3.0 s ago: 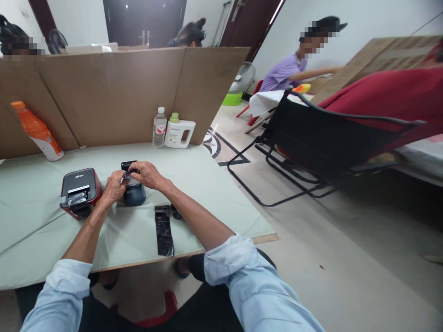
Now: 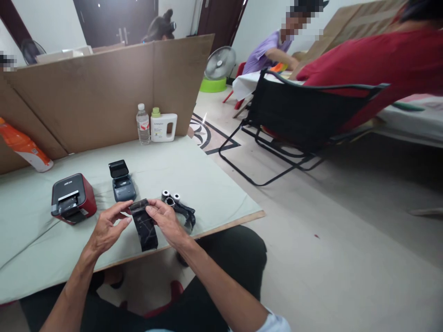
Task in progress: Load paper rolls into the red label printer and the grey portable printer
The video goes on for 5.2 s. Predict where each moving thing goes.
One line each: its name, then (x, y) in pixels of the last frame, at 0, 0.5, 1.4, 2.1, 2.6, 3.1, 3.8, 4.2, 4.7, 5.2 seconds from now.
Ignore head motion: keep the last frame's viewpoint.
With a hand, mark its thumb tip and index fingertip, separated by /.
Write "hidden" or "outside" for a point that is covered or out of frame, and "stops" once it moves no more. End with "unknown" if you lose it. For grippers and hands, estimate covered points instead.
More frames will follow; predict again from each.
black roll with long marbled strip: (139, 207) (131, 202) (122, 183) (122, 184) (123, 185) (124, 185) (124, 179) (147, 202) (147, 204) (145, 206)
left hand: (130, 218)/(134, 203) (121, 207)/(130, 197) (113, 186)/(120, 177) (114, 185)/(121, 177) (117, 182)/(122, 178) (119, 183)/(124, 181) (121, 178)/(124, 176) (144, 200)/(147, 198) (148, 204)/(154, 200) (147, 204)/(150, 201)
right hand: (145, 206)/(142, 204) (135, 205)/(133, 198) (129, 195)/(126, 189) (129, 196)/(126, 191) (127, 198)/(123, 193) (129, 207)/(124, 201) (132, 216)/(125, 210) (186, 195)/(182, 187) (181, 199)/(177, 189) (185, 194)/(181, 191)

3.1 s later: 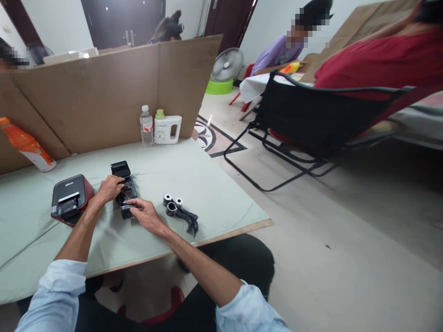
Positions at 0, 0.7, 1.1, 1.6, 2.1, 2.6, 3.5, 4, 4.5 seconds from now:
black roll with long marbled strip: (125, 186) (125, 181) (148, 206) (148, 207) (146, 209) (152, 217) (145, 225) stops
black roll with wide core: (171, 208) (171, 208) (171, 208) (171, 208) (171, 208) (171, 208) (166, 206) (158, 207) (152, 210)
left hand: (121, 185)/(126, 182) (122, 179)/(125, 178) (144, 204)/(148, 201) (149, 207)/(155, 203) (147, 207)/(152, 204) (158, 217)/(161, 212) (166, 209)/(169, 213) (159, 208)/(157, 214) (148, 214)/(149, 217)
right hand: (129, 210)/(124, 204) (132, 220)/(126, 213) (188, 200)/(184, 191) (183, 203)/(179, 193) (188, 199)/(183, 195) (185, 198)/(182, 195) (188, 196)/(183, 197) (184, 199)/(181, 197) (160, 211)/(154, 210)

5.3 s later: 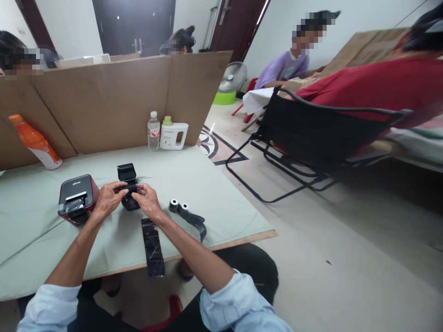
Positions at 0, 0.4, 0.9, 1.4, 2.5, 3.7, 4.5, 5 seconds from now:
left hand: (127, 190)/(128, 185) (125, 185)/(127, 180) (127, 185)/(130, 183) (127, 179)/(117, 166) (125, 196)/(127, 187) (131, 208)/(126, 189) stops
right hand: (131, 194)/(133, 187) (132, 195)/(133, 189) (133, 195)/(132, 192) (132, 197)/(130, 193) (136, 198)/(135, 196) (143, 198)/(135, 187) stops

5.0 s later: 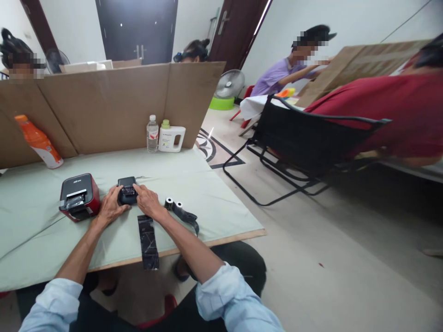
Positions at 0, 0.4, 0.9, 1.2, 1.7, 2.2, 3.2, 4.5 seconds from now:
grey portable printer: (127, 191) (129, 190) (141, 181) (165, 177) (167, 184) stops
red label printer: (80, 196) (80, 196) (80, 196) (80, 196) (80, 196) (80, 196) (118, 191) (122, 190)
left hand: (128, 205)/(124, 186) (129, 206)/(123, 175) (141, 198)/(136, 167) (165, 193)/(160, 163) (165, 196)/(162, 170) (75, 193)/(50, 179) (113, 194)/(111, 187) (109, 192)/(109, 181)
right hand: (139, 196)/(132, 185) (140, 200)/(135, 186) (149, 193)/(146, 177) (176, 181)/(169, 170) (184, 184)/(181, 175) (172, 181)/(168, 173) (124, 202)/(122, 190) (131, 207)/(131, 187)

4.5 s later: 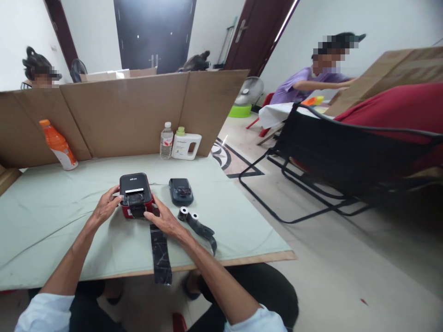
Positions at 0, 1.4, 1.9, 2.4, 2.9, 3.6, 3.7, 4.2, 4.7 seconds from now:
white roll with black strip: hidden hidden hidden hidden (137, 195) (137, 197) (139, 196) (133, 181) (133, 181)
left hand: (123, 196)/(123, 185) (123, 197)/(125, 185) (129, 209)/(127, 199) (128, 207)/(126, 197) (128, 207)/(126, 199) (131, 200)/(137, 196) (129, 194)/(135, 195) (133, 178)/(126, 188) (131, 178)/(123, 188)
right hand: (144, 213)/(144, 192) (146, 211)/(145, 193) (147, 210)/(145, 194) (147, 209)/(145, 194) (147, 210)/(145, 193) (145, 208)/(149, 186) (143, 204)/(147, 181) (135, 182)/(133, 171) (133, 184)/(129, 175)

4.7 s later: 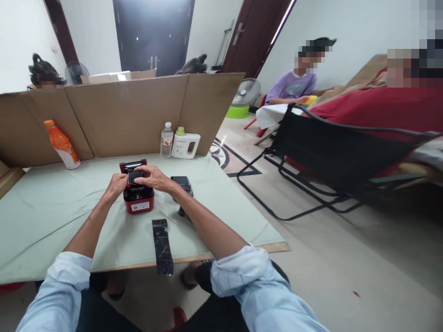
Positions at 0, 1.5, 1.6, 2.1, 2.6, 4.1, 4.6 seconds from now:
white roll with black strip: (136, 178) (127, 181) (119, 181) (101, 201) (97, 210) (173, 202) (174, 200)
left hand: (134, 176)/(127, 185) (130, 182)/(130, 182) (123, 183)/(123, 181) (96, 204)/(106, 199) (90, 214)/(101, 208) (160, 216)/(168, 207) (154, 222)/(157, 216)
right hand: (136, 181)/(131, 173) (143, 164)/(146, 173) (142, 173)/(144, 181) (131, 233)/(122, 231) (122, 253)/(117, 251) (208, 260)/(206, 257) (215, 245)/(213, 237)

